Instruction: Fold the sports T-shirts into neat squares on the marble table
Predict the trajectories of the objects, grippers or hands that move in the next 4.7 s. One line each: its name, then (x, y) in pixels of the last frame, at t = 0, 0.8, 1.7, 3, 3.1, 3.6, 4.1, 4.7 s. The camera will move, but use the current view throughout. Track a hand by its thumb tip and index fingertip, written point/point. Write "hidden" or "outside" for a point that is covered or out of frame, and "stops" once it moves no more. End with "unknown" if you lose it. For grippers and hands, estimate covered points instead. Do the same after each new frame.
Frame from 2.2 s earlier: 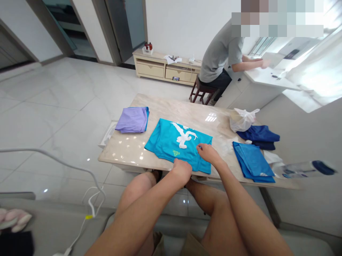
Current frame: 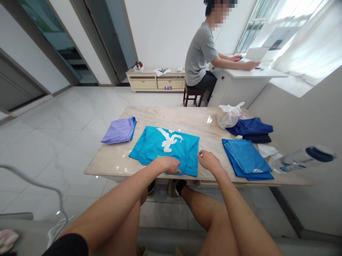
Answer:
turquoise T-shirt with white runner print: (166, 149) (166, 148) (164, 149) (160, 153) (159, 154) (155, 155) (156, 157) (160, 159)
left hand: (180, 173)/(177, 170) (181, 169)/(182, 169) (195, 169)/(191, 163) (161, 162)/(161, 156) (158, 161)/(159, 156) (138, 166)/(142, 160) (137, 165)/(139, 161) (146, 172)/(147, 169)
right hand: (198, 155)/(199, 156) (198, 153)/(198, 154) (210, 148)/(208, 149) (166, 137)/(167, 140) (167, 138)/(167, 140) (162, 136)/(162, 139) (172, 143)/(171, 142) (167, 145)/(171, 139)

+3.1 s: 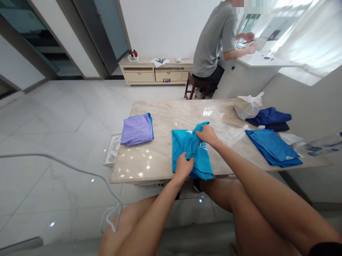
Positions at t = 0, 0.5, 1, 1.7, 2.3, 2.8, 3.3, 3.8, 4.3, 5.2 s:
turquoise T-shirt with white runner print: (191, 151) (190, 152) (189, 154) (190, 156) (188, 155) (194, 156) (197, 129) (192, 152) stops
left hand: (193, 158)/(189, 152) (173, 166)/(172, 159) (172, 165)/(171, 161) (183, 172)/(180, 168) (176, 148)/(172, 149) (188, 148)/(180, 151) (180, 127)/(174, 125) (173, 147)/(170, 144) (187, 162)/(185, 159) (185, 164)/(184, 160)
right hand: (198, 132)/(198, 135) (196, 130)/(195, 134) (202, 138)/(199, 137) (193, 140)/(194, 134) (199, 148)/(201, 149) (199, 146)/(203, 148) (220, 123)/(223, 126) (210, 141)/(210, 140) (211, 159)/(208, 143) (210, 161)/(209, 143)

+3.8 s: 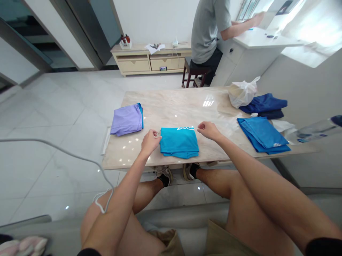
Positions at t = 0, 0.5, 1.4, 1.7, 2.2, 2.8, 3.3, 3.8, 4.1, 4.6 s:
turquoise T-shirt with white runner print: (179, 142) (179, 143) (181, 144) (181, 144) (181, 144) (181, 144) (181, 144) (180, 144) (179, 143) (175, 131)
left hand: (160, 137)/(157, 134) (172, 151)/(172, 148) (170, 153)/(171, 150) (170, 153)/(171, 150) (170, 153)/(170, 149) (170, 153)/(170, 150) (170, 153)/(170, 150) (167, 146)/(170, 146) (160, 137)/(163, 137) (149, 126)/(148, 124)
right hand: (197, 131)/(198, 129) (199, 148)/(198, 133) (198, 150)/(199, 133) (199, 148)/(199, 134) (200, 145)/(200, 136) (200, 145)/(200, 136) (200, 146)/(200, 136) (196, 134)/(198, 138) (185, 136)/(188, 138) (166, 125)/(172, 124)

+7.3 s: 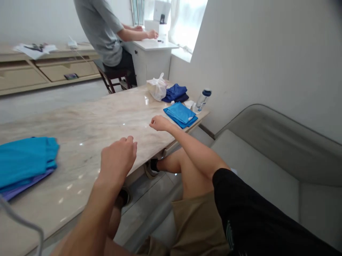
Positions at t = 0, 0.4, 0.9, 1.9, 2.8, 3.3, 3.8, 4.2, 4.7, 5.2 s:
blue gradient Yantai Marathon T-shirt: (181, 114) (180, 112) (171, 112) (78, 152) (92, 155) (83, 156) (96, 151) (105, 164) (117, 139) (120, 144)
left hand: (136, 142)/(134, 144) (166, 153)/(166, 154) (156, 133)/(158, 135) (65, 125)/(79, 130) (72, 129)/(74, 135) (53, 136)/(56, 140) unknown
right hand: (153, 124)/(154, 126) (183, 121)/(186, 117) (175, 100)/(176, 102) (67, 116)/(78, 120) (85, 128)/(81, 125) (86, 145)/(86, 147) (102, 144)/(92, 121) (114, 157)/(104, 152) (129, 120)/(126, 118) (134, 121)/(130, 120)

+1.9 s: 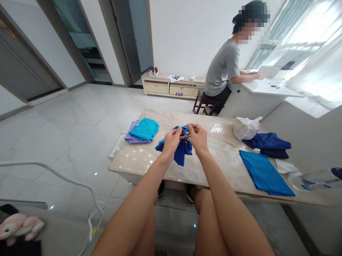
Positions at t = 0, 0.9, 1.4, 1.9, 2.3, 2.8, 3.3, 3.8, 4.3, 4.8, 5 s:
blue gradient Yantai Marathon T-shirt: (179, 144) (183, 151) (178, 148) (183, 150) (191, 165) (200, 152) (197, 156) (193, 175) (191, 143) (194, 162) (198, 140)
left hand: (183, 127)/(185, 132) (182, 129)/(180, 133) (173, 128)/(171, 130) unknown
right hand: (188, 123)/(186, 126) (189, 133)/(188, 130) (182, 142)/(180, 143) (186, 147)/(190, 130) (189, 161)/(185, 152) (213, 143)/(211, 140) (213, 144)/(210, 142) (207, 169)/(208, 166) (215, 145)/(211, 140) (211, 173)/(207, 168) (222, 144)/(219, 139)

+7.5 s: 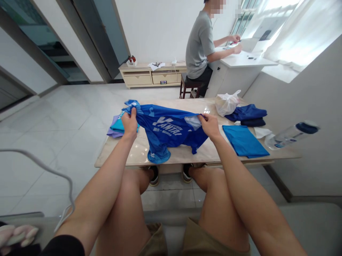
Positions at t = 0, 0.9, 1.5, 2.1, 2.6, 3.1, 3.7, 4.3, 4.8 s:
blue gradient Yantai Marathon T-shirt: (167, 129) (172, 140) (173, 139) (172, 139) (169, 140) (174, 141) (166, 148) (167, 183) (165, 194)
left hand: (135, 110)/(135, 114) (158, 126)/(162, 125) (159, 125)/(160, 128) (153, 119)/(155, 123) (149, 118)/(148, 125) (161, 142)/(158, 140) (83, 138)/(87, 129) (72, 192)/(85, 182) (53, 194)/(71, 186)
right hand: (198, 116)/(196, 120) (186, 127)/(183, 126) (198, 127)/(191, 122) (190, 126)/(185, 127) (181, 138)/(183, 139) (193, 132)/(190, 131) (230, 126)/(227, 121) (246, 175)/(228, 161) (250, 180)/(228, 167)

